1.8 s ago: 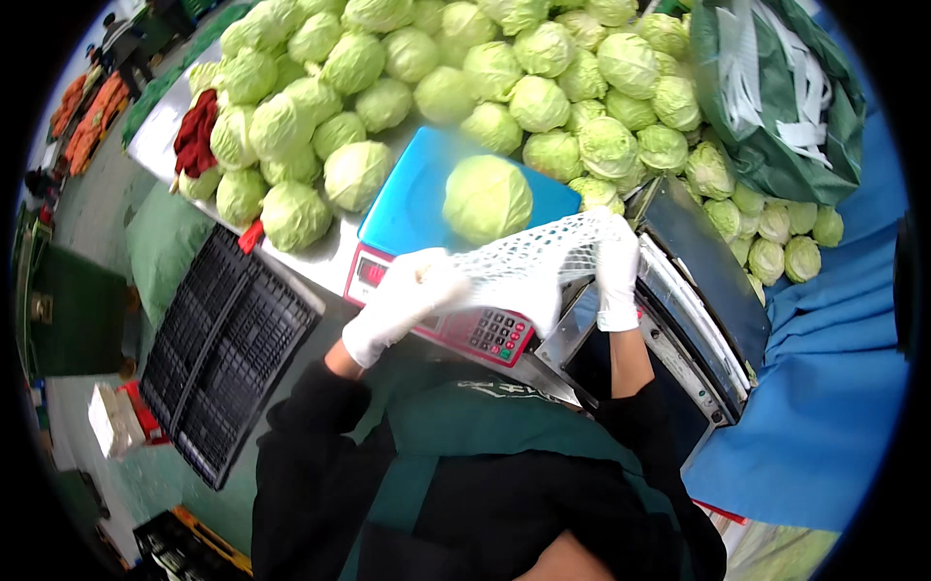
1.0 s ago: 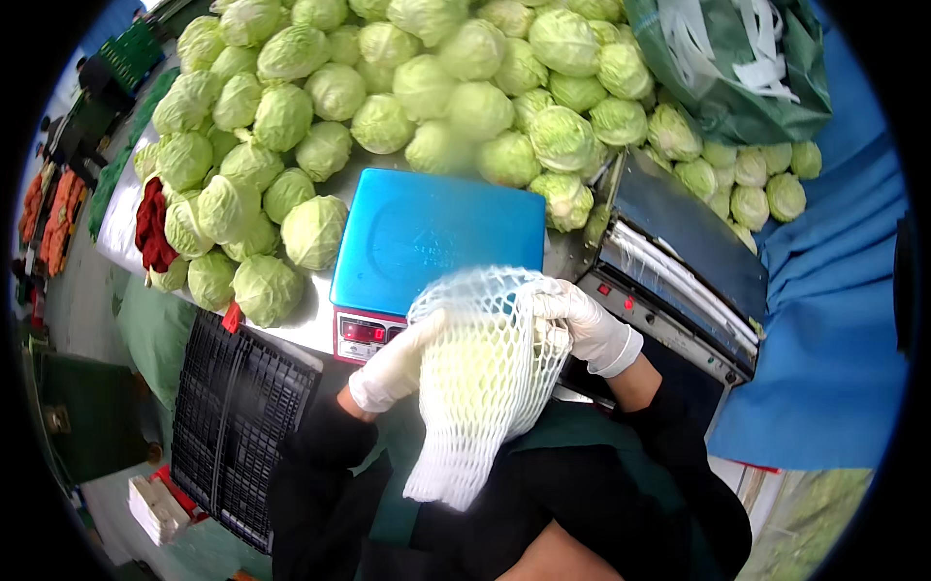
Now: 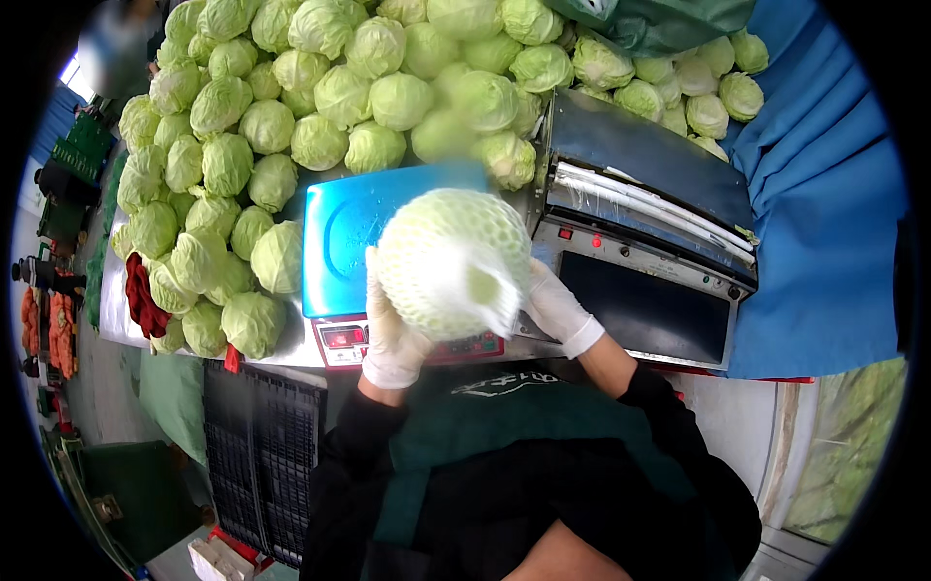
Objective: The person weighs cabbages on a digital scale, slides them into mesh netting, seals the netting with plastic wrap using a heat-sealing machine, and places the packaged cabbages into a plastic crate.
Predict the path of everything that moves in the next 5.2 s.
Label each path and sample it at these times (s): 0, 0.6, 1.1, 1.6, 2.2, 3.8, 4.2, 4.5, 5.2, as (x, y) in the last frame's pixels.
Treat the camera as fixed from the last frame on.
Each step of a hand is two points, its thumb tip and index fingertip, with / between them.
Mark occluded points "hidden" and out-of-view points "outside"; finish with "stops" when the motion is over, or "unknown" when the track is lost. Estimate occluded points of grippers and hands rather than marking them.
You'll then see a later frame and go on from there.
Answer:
green cabbage: (454, 261) (559, 266) (712, 189) (704, 175) (699, 172) (699, 166) (694, 164) (686, 255) (646, 297)
white foam mesh sleeve: (457, 267) (547, 260) (702, 192) (699, 181) (693, 180) (701, 167) (696, 165) (687, 253) (648, 294)
clear plastic wrap sheet: hidden hidden hidden hidden hidden (682, 170) (682, 173) (681, 253) (639, 301)
left hand: (355, 262)/(422, 233) (475, 240)/(480, 225) (667, 149)/(649, 108) (699, 167)/(681, 143) (696, 159)/(672, 136) (685, 111)/(686, 117) (678, 159)/(670, 140) (665, 211)/(645, 238) (535, 319)/(572, 269)
right hand: (503, 269)/(486, 254) (631, 250)/(560, 236) (723, 202)/(727, 171) (724, 179)/(719, 165) (717, 176)/(712, 167) (729, 182)/(727, 160) (702, 195)/(708, 159) (732, 246)/(692, 276) (696, 340)/(701, 306)

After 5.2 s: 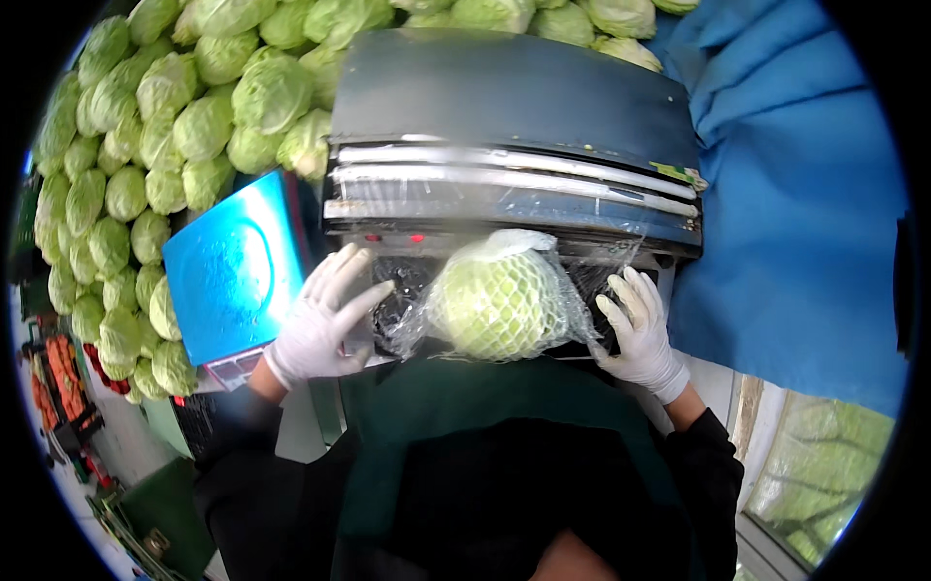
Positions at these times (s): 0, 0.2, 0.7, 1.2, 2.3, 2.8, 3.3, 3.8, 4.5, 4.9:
green cabbage: (496, 301) (496, 301) (501, 329) (505, 296) (519, 379) (491, 391) (425, 348) (475, 436) (560, 511) hidden
white foam mesh sleeve: (499, 296) (499, 296) (501, 329) (505, 296) (522, 380) (493, 392) (426, 348) (475, 435) (560, 511) hidden
clear plastic wrap sheet: (495, 301) (497, 299) (492, 330) (502, 296) (525, 377) (495, 393) (427, 350) (479, 448) (560, 510) hidden
left hand: (362, 340)/(386, 281) (393, 328)/(405, 297) (353, 303)/(363, 335) (422, 265)/(417, 268) (502, 424)/(540, 323) (475, 442)/(508, 308) (371, 360)/(393, 295) (384, 387)/(450, 328) (520, 522)/(536, 494) (494, 497)/(507, 462)
right hand: (600, 331)/(599, 295) (579, 317)/(584, 307) (625, 288)/(621, 315) (570, 260)/(578, 262) (544, 270)/(550, 282) (498, 328)/(469, 310) (435, 403)/(456, 290) (426, 475)/(540, 419) (555, 517)/(580, 503) (564, 501)/(580, 489)

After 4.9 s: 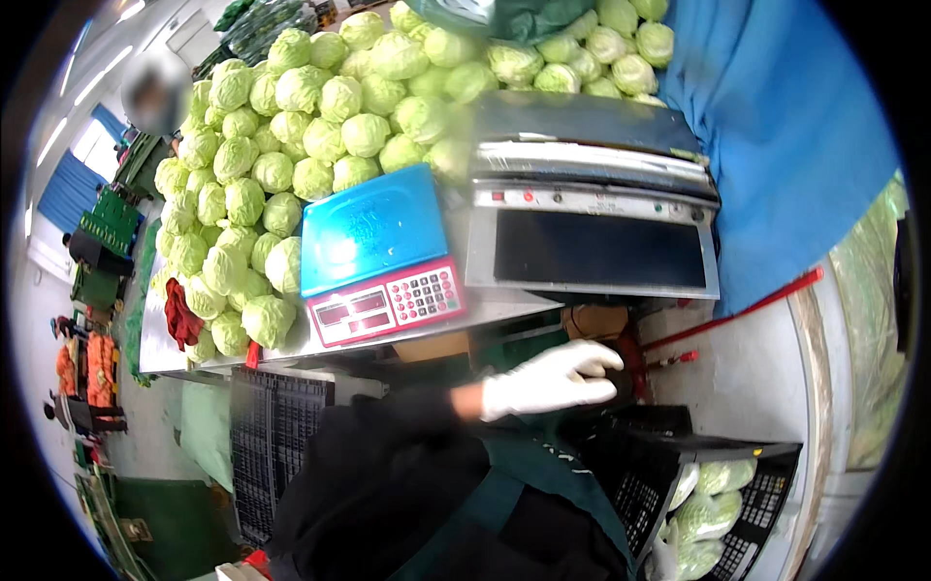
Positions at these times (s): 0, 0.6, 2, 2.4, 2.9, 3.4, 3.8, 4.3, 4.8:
green cabbage: (422, 119) (422, 119) (370, 224) (375, 215) stops
white foam mesh sleeve: hidden hidden hidden outside (443, 190) (450, 225) (476, 272) (444, 222) (406, 222)
left hand: (604, 391)/(612, 362) (447, 127)/(438, 93) (382, 230)/(327, 213) (380, 237)/(327, 219) (413, 195)/(414, 190) (402, 223)/(406, 227) (379, 217)/(386, 211) (406, 251)/(393, 236) (335, 236)/(343, 253)
right hand: (649, 533)/(667, 520) (657, 347)/(661, 333) (447, 1)/outside outside (466, 193)/(461, 185) (461, 210)/(450, 208) (444, 182)/(439, 180) (472, 109)/(485, 130) (448, 169)/(451, 173)

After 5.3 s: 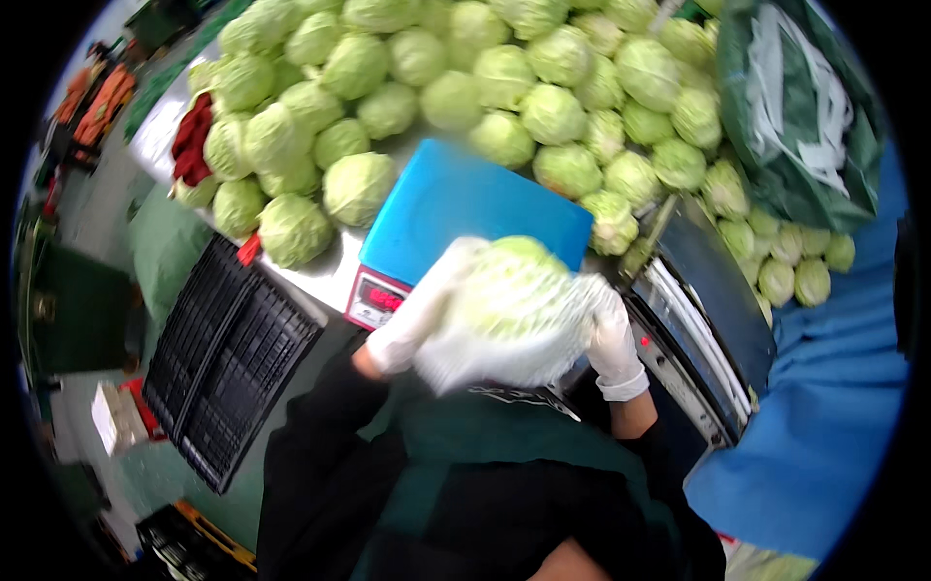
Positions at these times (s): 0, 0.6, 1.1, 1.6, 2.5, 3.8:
green cabbage: (509, 295) (515, 353) (530, 301) (691, 336) (747, 317) (757, 317)
white foam mesh sleeve: (505, 327) (517, 351) (542, 302) (703, 338) (752, 324) (755, 321)
left hand: (475, 261)/(500, 247) (444, 308)/(489, 302) (461, 272)/(528, 260) (689, 309)/(691, 267) (744, 278)/(733, 283) (679, 206)/(684, 226)
right hand: (587, 290)/(565, 292) (608, 345)/(557, 334) (574, 318)/(564, 293) (718, 360)/(692, 316) (749, 339)/(762, 312) (796, 450)/(788, 460)

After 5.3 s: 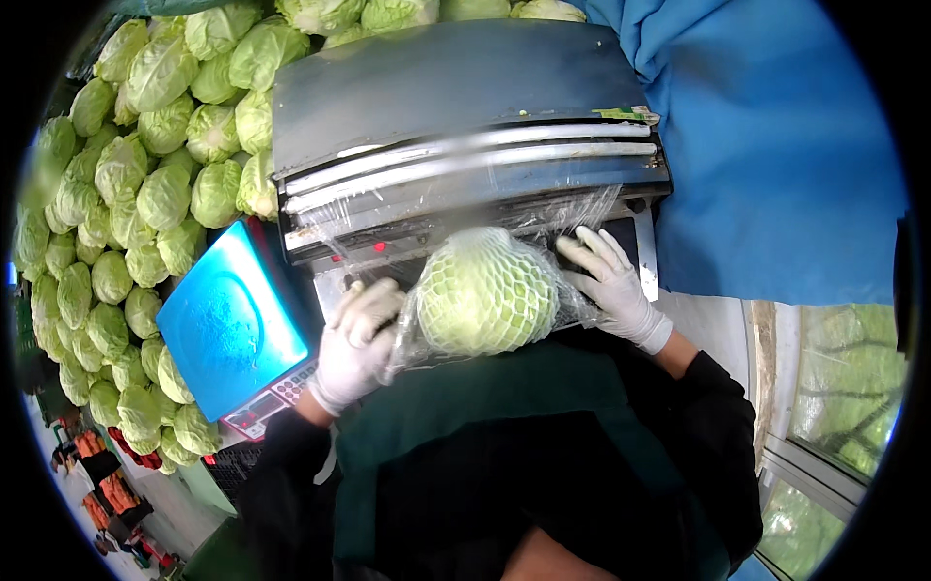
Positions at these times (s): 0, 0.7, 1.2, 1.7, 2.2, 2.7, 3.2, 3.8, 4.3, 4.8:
green cabbage: (486, 295) (465, 280) (532, 316) (470, 387) (362, 441) (589, 516) hidden hidden hidden hidden
white foam mesh sleeve: (486, 290) (466, 280) (536, 313) (470, 385) (362, 440) (589, 515) hidden hidden hidden hidden
clear plastic wrap sheet: (487, 296) (463, 280) (535, 307) (471, 383) (363, 443) (589, 515) hidden hidden hidden hidden
left hand: (397, 348)/(403, 328) (358, 267)/(356, 278) (485, 264)/(481, 260) (477, 417)/(449, 339) (348, 433)/(358, 368) (535, 529)/(571, 453) (522, 436)/(523, 394) (88, 201)/(53, 221) (166, 241)/(148, 233) (248, 215)/(225, 171)
right hand: (577, 299)/(570, 276) (549, 224)/(561, 232) (543, 237)/(537, 243) (461, 283)/(468, 295) (364, 386)/(334, 382) (579, 535)/(620, 494) (663, 494)/(672, 487) (648, 450)/(655, 433) (556, 395)/(559, 376) (453, 336)/(447, 311)

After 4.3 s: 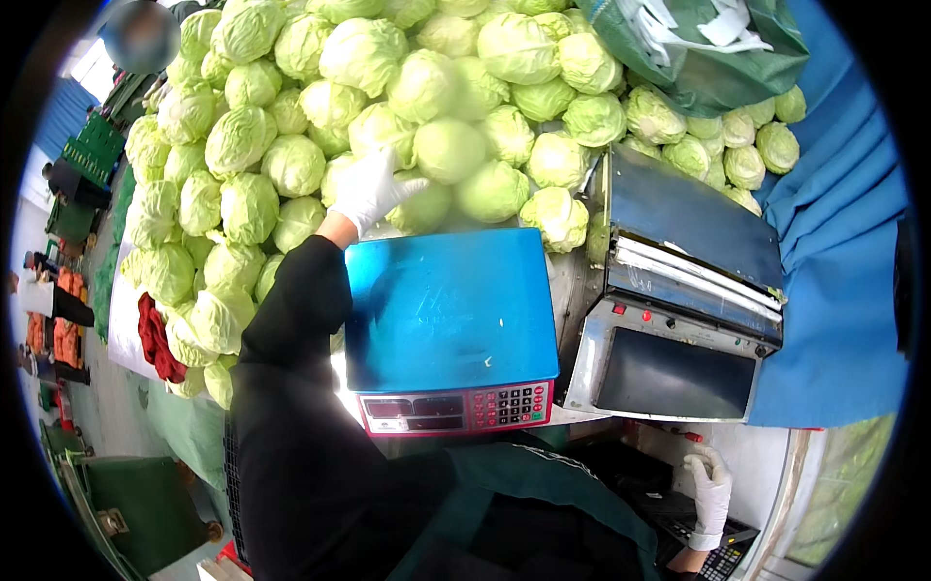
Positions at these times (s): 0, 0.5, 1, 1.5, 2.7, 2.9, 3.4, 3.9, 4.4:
green cabbage: (554, 218) (554, 218) (550, 219) (551, 166) (459, 310) (468, 312) (469, 311) (450, 316) (470, 314)
left hand: (420, 187)/(390, 164) (537, 228)/(535, 179) (544, 244)/(563, 196) (564, 190)/(534, 141) (464, 374)/(396, 298) (416, 374)/(352, 310) (313, 370)/(289, 335) (476, 363)/(398, 303) (504, 363)/(433, 297)
right hand: (693, 461)/(696, 449) (676, 392)/(677, 374) (684, 387)/(682, 372) (687, 378)/(686, 365) (485, 362)/(482, 252) (499, 366)/(501, 249) (536, 344)/(540, 246) (475, 358)/(479, 269) (480, 366)/(494, 260)

